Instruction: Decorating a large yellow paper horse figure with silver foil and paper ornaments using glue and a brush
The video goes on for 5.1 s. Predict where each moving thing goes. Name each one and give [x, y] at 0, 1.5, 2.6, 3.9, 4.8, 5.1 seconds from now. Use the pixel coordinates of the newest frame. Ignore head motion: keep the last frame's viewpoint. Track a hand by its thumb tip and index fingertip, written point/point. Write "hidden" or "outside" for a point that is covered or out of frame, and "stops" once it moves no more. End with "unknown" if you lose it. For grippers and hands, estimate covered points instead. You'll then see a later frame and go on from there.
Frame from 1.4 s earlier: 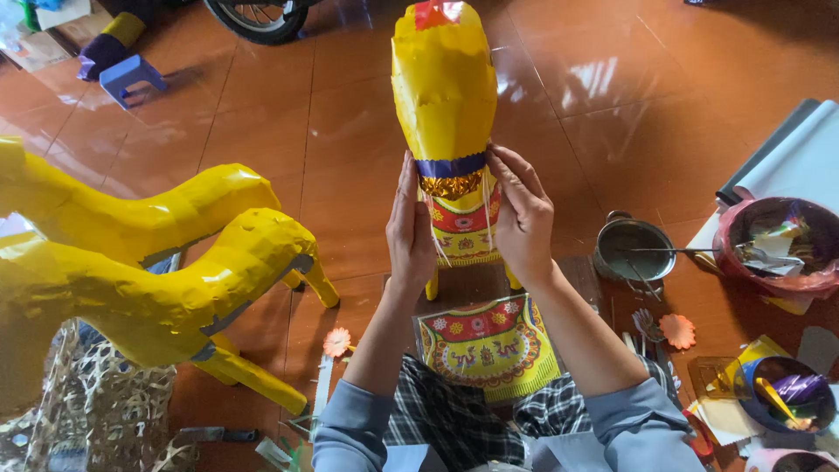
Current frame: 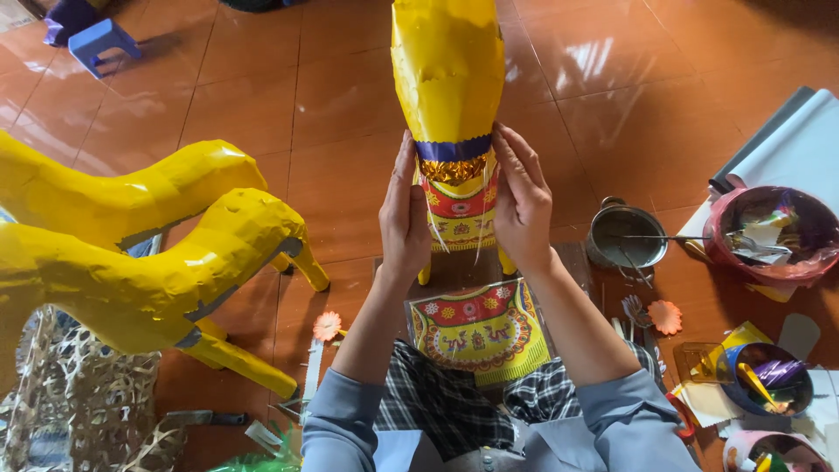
thin dark glue brush: [636, 267] [636, 267] [617, 246] [553, 121] [596, 57] [539, 14]
left hand: [414, 187]/[409, 144] [411, 267]/[401, 246] [434, 330]/[435, 326] [421, 311]/[427, 307] stops
right hand: [502, 166]/[494, 132] [516, 271]/[516, 263] [611, 287]/[613, 274] [641, 128]/[625, 114] [658, 74]/[651, 62] [637, 18]/[624, 11]

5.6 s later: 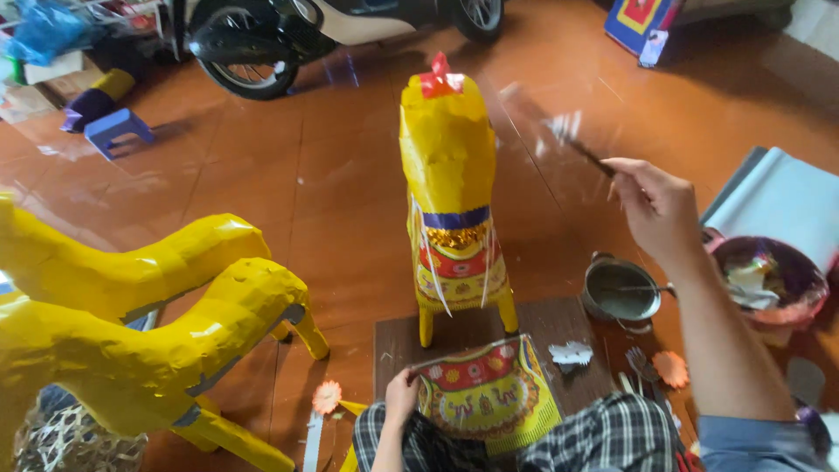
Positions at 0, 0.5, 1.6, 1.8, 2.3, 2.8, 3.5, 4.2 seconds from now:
thin dark glue brush: [577, 147] [629, 319] stops
left hand: [419, 376]/[419, 374] [419, 402]/[421, 393] [428, 391]/[427, 390] stops
right hand: [618, 175]/[604, 167] [630, 330]/[634, 316] [575, 325]/[585, 297] [579, 326]/[586, 301] [586, 332]/[589, 330] [600, 334]/[619, 309] [563, 328]/[571, 300] [555, 334]/[564, 309]

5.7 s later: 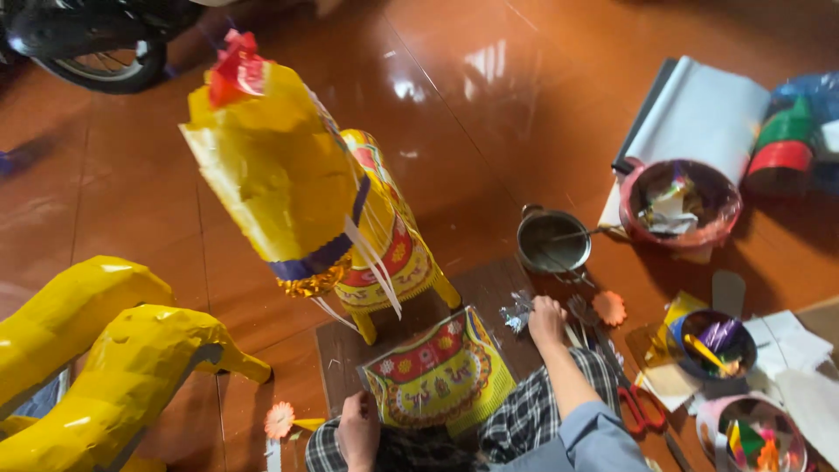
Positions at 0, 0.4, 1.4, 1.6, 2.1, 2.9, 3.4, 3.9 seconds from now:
large fringed silver foil ornament: [520, 309] [514, 319] [418, 404] [421, 404] [386, 404] [198, 259] [215, 214] [220, 211]
left hand: [370, 397]/[371, 396] [370, 396]/[369, 401] [407, 405]/[408, 405] [416, 412]/[412, 416] [386, 388]/[390, 385] [215, 261]/[178, 225] [213, 208]/[201, 174] [213, 214]/[192, 187]
right hand: [536, 312]/[534, 305] [529, 328]/[511, 307] [431, 386]/[432, 389] [428, 382]/[432, 385] [398, 389]/[390, 372] [242, 228]/[243, 216] [242, 181]/[214, 166] [254, 182]/[233, 173]

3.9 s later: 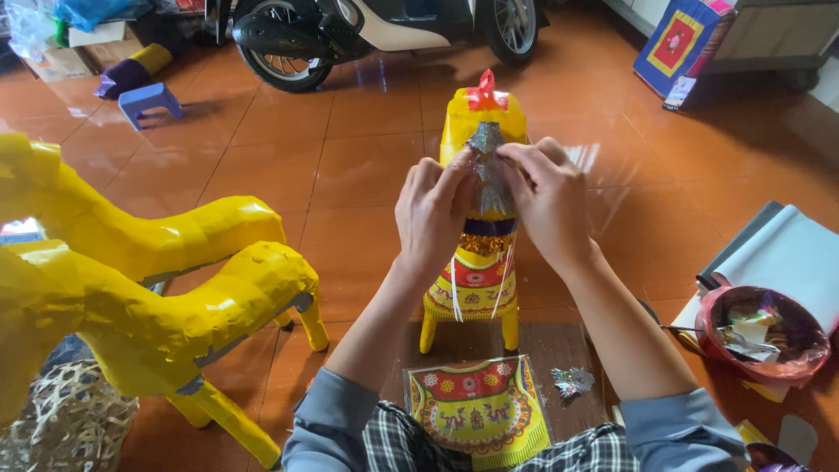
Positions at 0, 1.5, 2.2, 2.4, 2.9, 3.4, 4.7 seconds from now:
left hand: [469, 174]/[471, 153] [436, 234]/[460, 206] [467, 145]/[445, 119] [469, 145]/[446, 120] [450, 178]/[447, 135] [434, 239]/[464, 210] [450, 424]/[454, 421]
right hand: [504, 162]/[500, 152] [502, 169]/[484, 151] [528, 172]/[503, 142] [521, 170]/[500, 142] [539, 175]/[509, 150] [533, 228]/[510, 206] outside

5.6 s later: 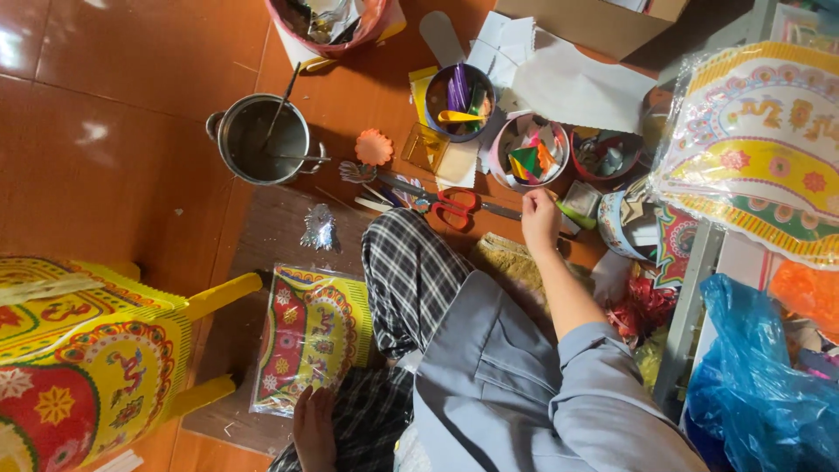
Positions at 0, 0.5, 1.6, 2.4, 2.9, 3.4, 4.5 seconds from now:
curved white paper strip: hidden hidden [515, 167] [474, 198] [490, 229] stops
right hand: [526, 197]/[525, 199] [533, 196]/[535, 194] [509, 177]/[506, 176] [472, 198]/[469, 183] [503, 163]/[534, 133] [549, 166]/[527, 127] [522, 176]/[520, 164]

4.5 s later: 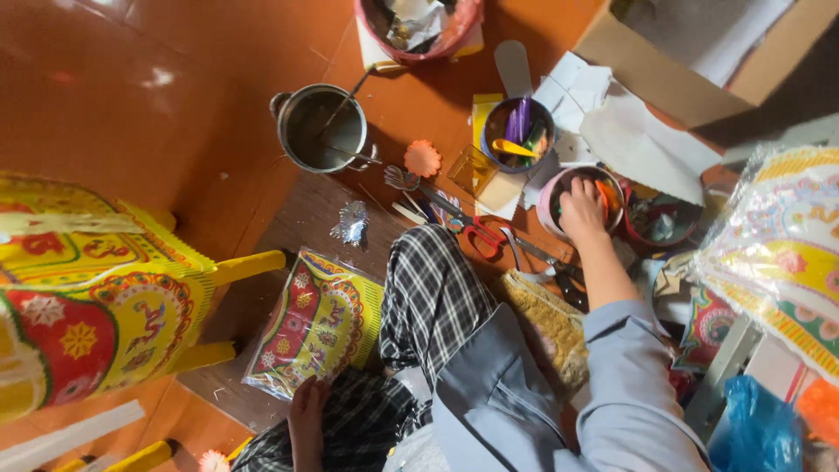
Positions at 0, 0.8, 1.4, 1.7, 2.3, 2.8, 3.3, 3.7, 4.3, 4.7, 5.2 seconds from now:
small black-and-white paper eye cutout: hidden hidden [298, 406] [269, 435] [263, 410] [307, 376] [254, 436] [264, 434] [266, 407] [269, 408] [224, 423]
small black-and-white paper eye cutout: hidden hidden [301, 399] [273, 427] [283, 406] [316, 375] [366, 221] [386, 224] [368, 223] [356, 223] [331, 233]
left hand: [313, 386]/[315, 376] [315, 380]/[319, 369] [290, 409]/[294, 398] [276, 427]/[278, 423] [269, 418]/[265, 411] [310, 382]/[313, 386] [251, 433]/[254, 430] [262, 430]/[268, 429] [264, 404]/[267, 400] [265, 404]/[268, 404] [227, 430]/[224, 426]
right hand: [565, 218]/[566, 206] [558, 189]/[558, 186] [293, 408]/[304, 411] [258, 447]/[279, 441] [282, 418]/[270, 400] [318, 379]/[313, 381] [373, 219]/[376, 228] [388, 213]/[393, 209] [369, 215]/[371, 208] [361, 223]/[360, 220] [332, 234]/[326, 227]

